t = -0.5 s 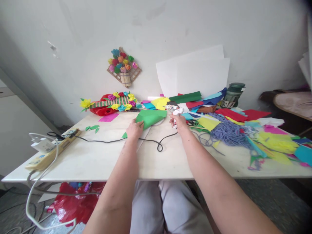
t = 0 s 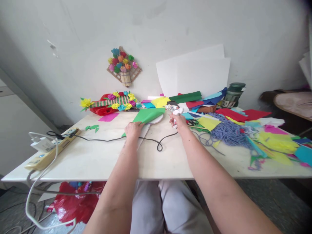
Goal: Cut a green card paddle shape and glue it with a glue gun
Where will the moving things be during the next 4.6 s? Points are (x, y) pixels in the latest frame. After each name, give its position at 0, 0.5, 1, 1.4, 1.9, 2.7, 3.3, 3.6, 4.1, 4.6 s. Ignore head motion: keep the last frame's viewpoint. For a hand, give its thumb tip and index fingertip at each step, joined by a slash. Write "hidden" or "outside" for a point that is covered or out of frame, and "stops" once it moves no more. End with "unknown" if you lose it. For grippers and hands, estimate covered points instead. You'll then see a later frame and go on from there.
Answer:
white hot glue gun: (175, 110) (171, 113) (169, 115) (167, 117) (165, 117) (163, 116) (163, 117) (163, 117) (164, 116) (166, 115)
right hand: (169, 114)/(171, 116) (167, 119)/(169, 119) (165, 122)/(167, 121) (162, 122)/(164, 123) (160, 122)/(164, 124) (160, 121)/(163, 124) (159, 121)/(163, 124) (159, 122)/(163, 124) (159, 121)/(164, 124) (161, 120)/(165, 123)

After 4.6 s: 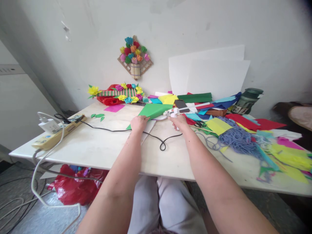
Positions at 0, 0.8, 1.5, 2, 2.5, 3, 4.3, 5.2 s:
green card sheet: (152, 111) (152, 112) (152, 112) (154, 113) (152, 115) (152, 118) stops
white hot glue gun: (174, 112) (175, 112) (179, 110) (181, 109) (180, 109) stops
left hand: (150, 116)/(146, 121) (150, 116)/(146, 121) (151, 117)/(147, 120) (153, 119)/(149, 111) (157, 117)/(153, 122) (160, 125)/(160, 117) (165, 120)/(162, 113) (163, 120)/(163, 110)
right hand: (168, 117)/(171, 121) (169, 117)/(173, 121) (174, 118)/(176, 118) (173, 113)/(174, 114) (173, 111)/(174, 112) (170, 113)/(170, 113) stops

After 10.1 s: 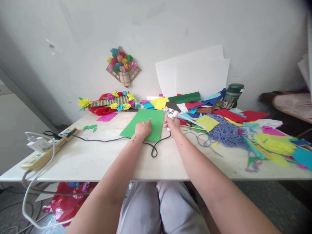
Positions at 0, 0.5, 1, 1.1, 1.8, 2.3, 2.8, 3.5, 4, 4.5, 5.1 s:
green card sheet: (145, 124) (145, 125) (146, 125) (147, 125) (147, 117) (144, 116) (137, 117) (136, 118) (139, 120) (140, 120) (143, 119)
white hot glue gun: (171, 114) (168, 115) (168, 115) (168, 115) (173, 111) (182, 110) (174, 111) (178, 111) (180, 111) (177, 111) (173, 111)
white paddle-shaped cutout: (131, 147) (133, 147) (140, 150) (141, 150) (146, 143) (148, 139) (156, 119) (160, 118) (163, 122) (155, 123) (143, 126)
left hand: (150, 125)/(150, 120) (131, 122)/(125, 119) (135, 125)/(133, 125) (137, 126)/(137, 125) (136, 124)/(138, 120) (134, 122)/(135, 118) (134, 119)/(130, 115) (141, 118)/(137, 115) (148, 122)/(147, 119) (151, 121)/(153, 120) (150, 127)/(145, 116)
right hand: (165, 116)/(166, 117) (162, 118)/(163, 119) (161, 118)/(161, 119) (161, 117)/(162, 119) (166, 112)/(166, 113) (176, 108)/(174, 112) (165, 114)/(167, 114) (168, 113)/(170, 113) (172, 115)/(175, 117) unknown

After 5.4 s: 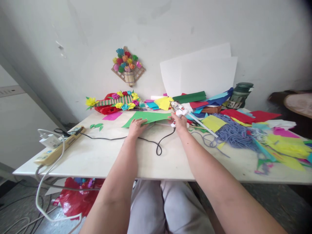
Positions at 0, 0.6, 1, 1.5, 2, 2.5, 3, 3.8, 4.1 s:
white hot glue gun: (180, 110) (182, 110) (180, 109) (178, 108) (161, 116) (156, 116) (157, 116) (151, 124) (151, 125)
white paddle-shaped cutout: (151, 125) (144, 130) stops
left hand: (149, 126)/(148, 121) (142, 124)/(141, 122) (141, 121)/(139, 124) (140, 120)/(137, 125) (151, 121)/(148, 123) (141, 124)/(137, 127) (133, 124)/(131, 125) (134, 126)/(133, 126) (135, 124)/(132, 126)
right hand: (171, 113)/(172, 114) (173, 112)/(175, 113) (171, 111)/(172, 111) (169, 111)/(171, 109) (157, 120)/(159, 120) (153, 122)/(154, 118) (153, 121)/(155, 120) (151, 132)/(149, 129) (151, 133)/(149, 130)

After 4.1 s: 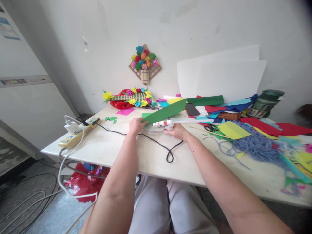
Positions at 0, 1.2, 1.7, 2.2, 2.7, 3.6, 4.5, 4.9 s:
white hot glue gun: (165, 124) (159, 122) (158, 121) (159, 122) (159, 121) (160, 121) stops
right hand: (165, 131)/(162, 129) (157, 128)/(160, 129) (156, 128)/(159, 128) (157, 128)/(159, 128) (157, 128)/(159, 128) (157, 128)/(160, 127) stops

